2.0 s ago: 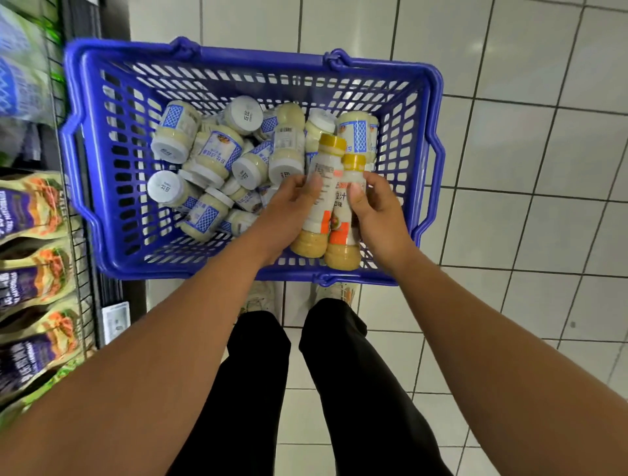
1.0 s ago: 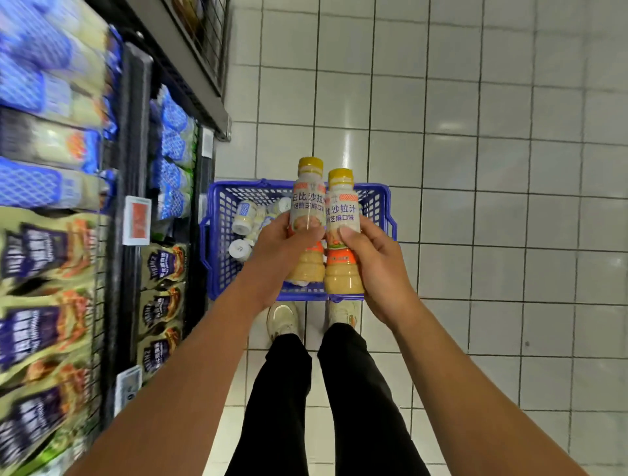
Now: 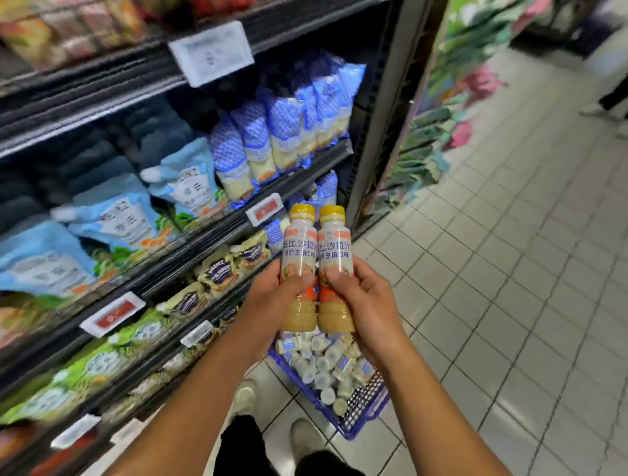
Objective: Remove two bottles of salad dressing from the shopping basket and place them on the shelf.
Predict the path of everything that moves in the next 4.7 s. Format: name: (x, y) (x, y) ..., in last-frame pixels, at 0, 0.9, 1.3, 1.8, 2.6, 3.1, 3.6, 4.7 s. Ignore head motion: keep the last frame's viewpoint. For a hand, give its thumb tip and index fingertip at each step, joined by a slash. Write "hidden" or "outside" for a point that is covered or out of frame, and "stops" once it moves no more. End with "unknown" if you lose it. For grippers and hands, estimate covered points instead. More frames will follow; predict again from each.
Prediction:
yellow-capped sesame dressing bottle: (300, 267) outside hidden hidden hidden hidden hidden hidden
yellow-capped sesame dressing bottle: (335, 269) outside hidden hidden hidden hidden hidden hidden
left hand: (313, 276)/(317, 259) outside unknown
right hand: (329, 267)/(323, 254) outside unknown

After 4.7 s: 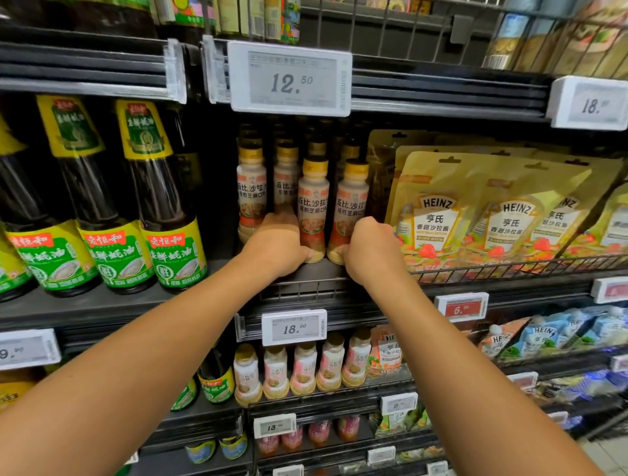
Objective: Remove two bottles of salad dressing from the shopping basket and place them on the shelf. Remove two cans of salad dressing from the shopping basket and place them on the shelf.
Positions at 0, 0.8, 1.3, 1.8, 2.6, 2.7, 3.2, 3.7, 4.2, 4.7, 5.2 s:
yellow-capped sesame dressing bottle: (313, 209) (317, 196) (316, 194) (327, 190) hidden hidden hidden hidden hidden hidden hidden
yellow-capped sesame dressing bottle: (348, 211) (350, 194) (350, 194) (361, 191) hidden hidden hidden hidden hidden hidden hidden
left hand: (315, 249)/(288, 216) (306, 237)/(301, 219) (318, 229)/(301, 222) (380, 225)/(380, 225) outside outside outside outside outside outside outside
right hand: (347, 250)/(356, 240) (339, 235)/(345, 218) (342, 229)/(344, 231) (384, 248)/(385, 241) outside outside outside outside outside outside outside

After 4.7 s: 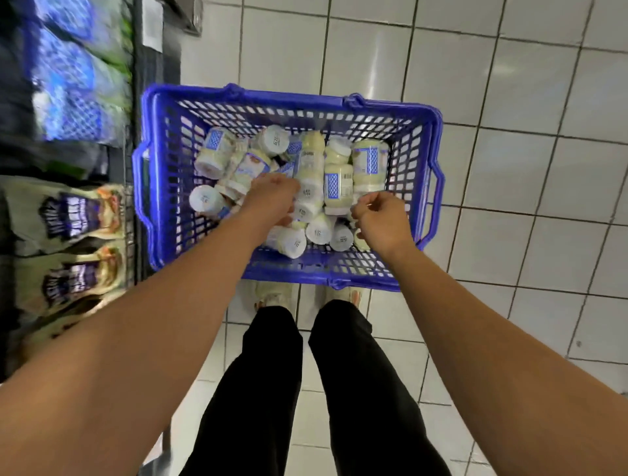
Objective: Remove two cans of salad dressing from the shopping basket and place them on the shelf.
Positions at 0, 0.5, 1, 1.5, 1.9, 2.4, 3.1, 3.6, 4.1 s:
white-lidded dressing jar with blue label: (309, 191) (309, 170) (291, 179) (285, 176) (239, 184) hidden hidden hidden hidden
left hand: (296, 182)/(295, 187) (326, 173)/(293, 173) (307, 185)/(275, 156) (286, 161)/(294, 144) (255, 166)/(274, 162) unknown
right hand: (357, 207)/(357, 206) (315, 201)/(342, 200) (335, 207)/(360, 188) (341, 169)/(330, 163) (342, 193)/(321, 152) unknown

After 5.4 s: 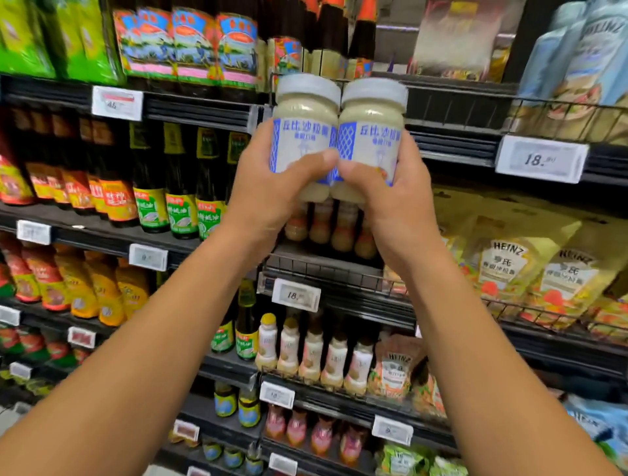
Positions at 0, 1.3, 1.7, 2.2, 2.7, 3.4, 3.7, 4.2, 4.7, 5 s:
white-lidded dressing jar with blue label: (304, 137) (347, 79) (344, 77) (367, 88) (384, 96) stops
white-lidded dressing jar with blue label: (369, 140) (391, 83) (388, 83) (398, 92) (412, 99) stops
left hand: (334, 159)/(312, 135) (345, 88)/(347, 79) (338, 85)/(350, 48) (363, 97)/(364, 64) (383, 99)/(384, 71) (383, 103)/(378, 78) (384, 97)/(389, 71) outside (507, 5)/(514, 0) outside
right hand: (340, 167)/(357, 140) (371, 93)/(384, 87) (375, 86)/(395, 46) (397, 92)/(408, 65) (413, 99)/(418, 73) (407, 102)/(419, 84) (404, 98)/(420, 74) (409, 24)/(415, 24) (472, 56)/(470, 48) outside

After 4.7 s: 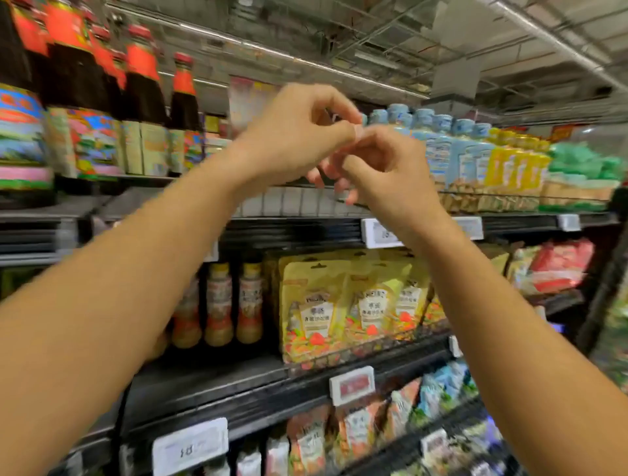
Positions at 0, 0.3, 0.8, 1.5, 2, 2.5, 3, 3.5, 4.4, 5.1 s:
left hand: (358, 130)/(359, 125) (497, 263)/(507, 260) outside outside outside outside outside outside outside outside
right hand: (338, 163)/(335, 157) (493, 280)/(499, 276) outside outside outside outside outside outside outside outside

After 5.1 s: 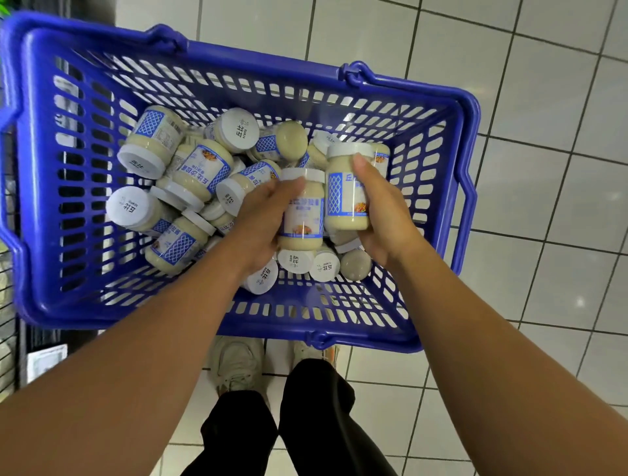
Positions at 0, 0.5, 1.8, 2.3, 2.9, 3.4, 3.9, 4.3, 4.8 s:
white-lidded dressing jar with blue label: (301, 209) (288, 209) hidden hidden hidden hidden hidden hidden hidden
white-lidded dressing jar with blue label: (348, 186) (346, 217) hidden hidden hidden hidden hidden hidden hidden
left hand: (302, 183)/(305, 184) (267, 165)/(293, 173) unknown
right hand: (348, 162)/(333, 171) (342, 214)/(330, 198) unknown

